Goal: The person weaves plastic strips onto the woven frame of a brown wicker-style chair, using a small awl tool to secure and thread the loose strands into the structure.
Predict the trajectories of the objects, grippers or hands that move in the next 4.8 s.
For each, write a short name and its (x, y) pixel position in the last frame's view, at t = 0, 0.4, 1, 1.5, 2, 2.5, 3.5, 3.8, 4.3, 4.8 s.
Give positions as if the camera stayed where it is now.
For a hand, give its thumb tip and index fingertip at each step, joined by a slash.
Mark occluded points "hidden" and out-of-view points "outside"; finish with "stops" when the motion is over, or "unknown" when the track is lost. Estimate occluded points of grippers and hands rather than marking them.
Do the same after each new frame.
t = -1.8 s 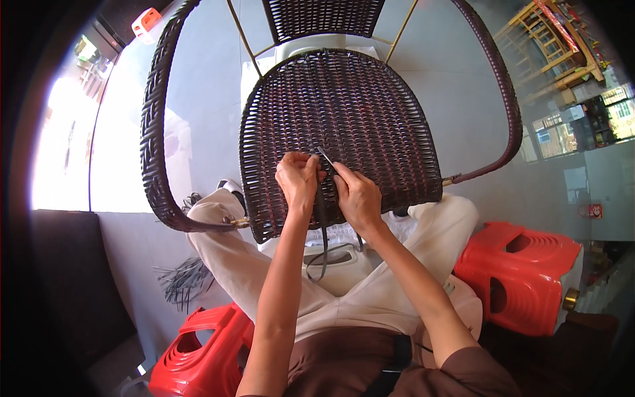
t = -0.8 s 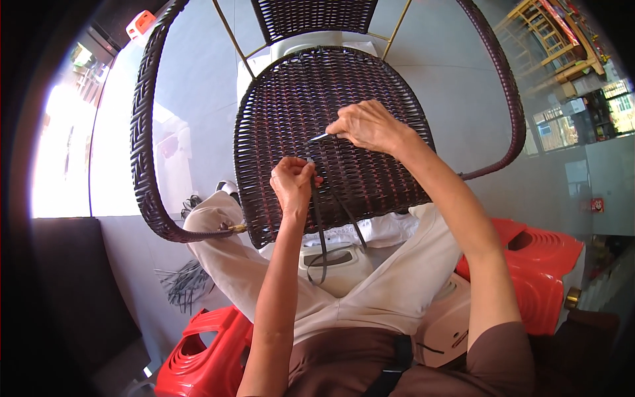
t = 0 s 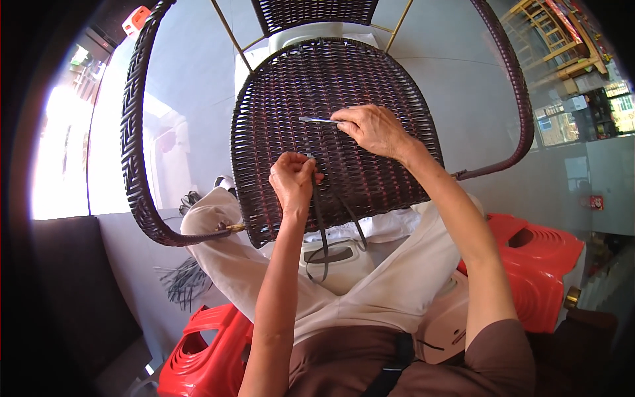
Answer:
yellow and black handled awl tool: (332, 121) (339, 139) (334, 136) (338, 138) (323, 157) (327, 147) (334, 139) (330, 135) (329, 131) (330, 137)
long dark plastic weaving strip: (321, 224) (320, 228) (318, 213) (320, 214) (320, 214) (334, 215) (329, 210) stops
left hand: (312, 158)/(308, 161) (310, 155)/(308, 159) (296, 139)/(294, 135) (299, 139)/(294, 137) (286, 163)/(284, 156) (299, 153)/(301, 146) stops
right hand: (339, 125)/(336, 118) (341, 143)/(341, 139) (346, 137)/(349, 139) (346, 140)/(349, 141) (311, 166)/(329, 175) (318, 163)/(326, 165) (347, 140)/(343, 136) (344, 132)/(350, 138) (347, 123)/(346, 129) (342, 136)/(340, 138)

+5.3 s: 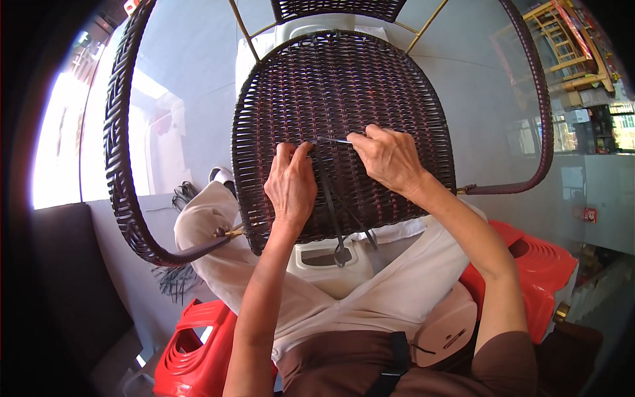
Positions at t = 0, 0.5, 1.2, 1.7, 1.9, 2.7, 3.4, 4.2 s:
yellow and black handled awl tool: (345, 142) (327, 166) (348, 163) (342, 156) (341, 161) (358, 156) (336, 149) (333, 148)
long dark plastic weaving strip: (333, 214) (337, 223) (337, 180) (323, 154) (324, 158) (341, 182) (335, 212) (332, 211)
left hand: (305, 161)/(308, 147) (286, 156)/(285, 148) (295, 150)/(293, 143) (302, 148)/(295, 140) (301, 150)/(295, 139) (298, 149)/(295, 143) (303, 156)/(309, 140) (298, 157)/(309, 141)
right hand: (359, 147)/(354, 142) (320, 176)/(334, 176) (339, 166)/(343, 161) (340, 163)/(349, 158) (341, 169)/(349, 162) (338, 166)/(344, 164) (328, 166)/(331, 172) (330, 167)/(334, 172)

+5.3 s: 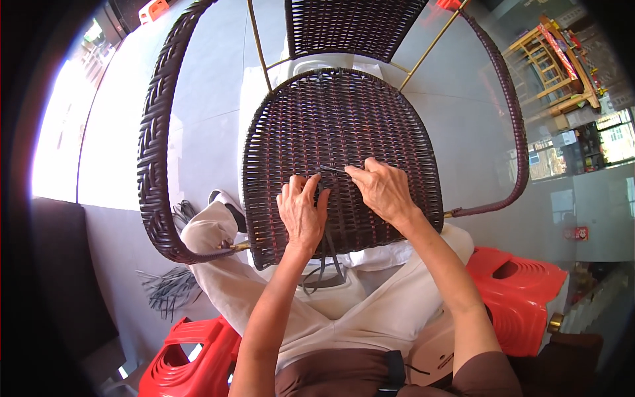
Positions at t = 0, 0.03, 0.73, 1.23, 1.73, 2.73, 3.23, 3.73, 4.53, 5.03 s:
yellow and black handled awl tool: (343, 172) (343, 171) (342, 174) (340, 174) (342, 166) (338, 164) (340, 163) (342, 163) (407, 155) (407, 155)
long dark plastic weaving strip: (329, 238) (329, 238) (327, 240) (328, 241) (328, 244) (326, 224) (324, 221) (323, 223) (322, 193) (315, 188)
left hand: (326, 191)/(318, 178) (326, 191)/(318, 178) (324, 193)/(318, 178) (326, 193)/(318, 178) (325, 194)/(318, 179) (306, 172)/(305, 165) (311, 173)/(312, 168) (309, 173)/(312, 167) (324, 41)/(317, 37) (316, 220)/(305, 220)
right hand: (357, 177)/(350, 168) (357, 176)/(350, 167) (357, 182)/(348, 171) (358, 185)/(346, 173) (355, 170)/(346, 163) (348, 168)/(338, 162) (346, 166)/(337, 161) (346, 168)/(337, 162) (318, 158)/(327, 139) (304, 149)/(311, 150)

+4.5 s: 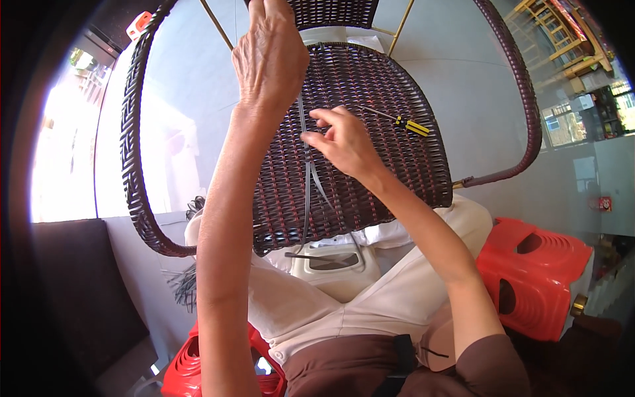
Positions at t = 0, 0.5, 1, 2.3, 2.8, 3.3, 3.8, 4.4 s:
long dark plastic weaving strip: (308, 174) (314, 168) (312, 165) (312, 163) (307, 189) (308, 179) (311, 172) (315, 144)
left hand: (282, 19)/(276, 17) (314, 201)/(303, 203) (277, 289)/(277, 295) (319, 273)/(332, 269) (298, 270)/(312, 267) (308, 272)/(321, 269) (308, 275)/(321, 271) (320, 214)/(333, 214)
right hand: (306, 137)/(316, 117) (297, 130)/(306, 130) (311, 126)/(314, 132) (368, 27)/(366, 32) (329, 232)/(317, 221) (342, 179)/(333, 162) (311, 133)/(312, 137) (332, 31)/(336, 44)

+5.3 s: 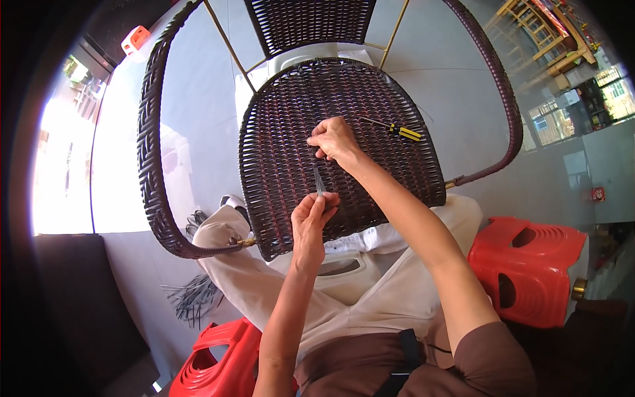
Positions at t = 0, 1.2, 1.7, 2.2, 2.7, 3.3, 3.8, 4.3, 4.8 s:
long dark plastic weaving strip: (316, 171) (311, 122) (310, 116) (303, 109) (300, 99) (299, 108) (298, 107) (309, 115) (331, 100)
left hand: (320, 196)/(332, 197) (319, 176)/(319, 177) (316, 174)/(318, 174) (311, 172)/(308, 171) (314, 173)/(309, 175) (317, 188)/(314, 173) (316, 191)/(312, 168) (292, 218)/(295, 201) (262, 197)/(258, 174)
right hand: (308, 140)/(313, 141) (300, 73)/(305, 80) (305, 142)/(306, 144) (300, 123)/(305, 131) (295, 109)/(299, 114) (293, 104)/(298, 108) (294, 109)/(300, 113) (299, 76)/(298, 85) (322, 130)/(311, 138)

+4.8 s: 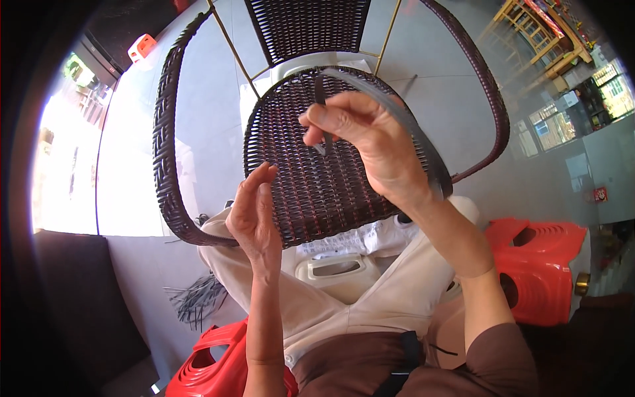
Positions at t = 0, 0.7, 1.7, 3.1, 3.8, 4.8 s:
long dark plastic weaving strip: (320, 94) (301, 194) (238, 80) (306, 203) (300, 195) (304, 168)
brown wicker-style chair: (337, 154) (337, 154) (337, 154) (342, 155) (333, 134) (332, 118)
left hand: (263, 187)/(261, 166) (296, 177)/(301, 181) outside (143, 185)/(152, 184) (133, 201)/(140, 196) (127, 221)/(131, 217)
right hand: (314, 119)/(305, 127) (322, 260)/(330, 265) (330, 273)/(329, 269) (481, 104)/(485, 107) (488, 115)/(494, 118) (433, 128)/(432, 112)

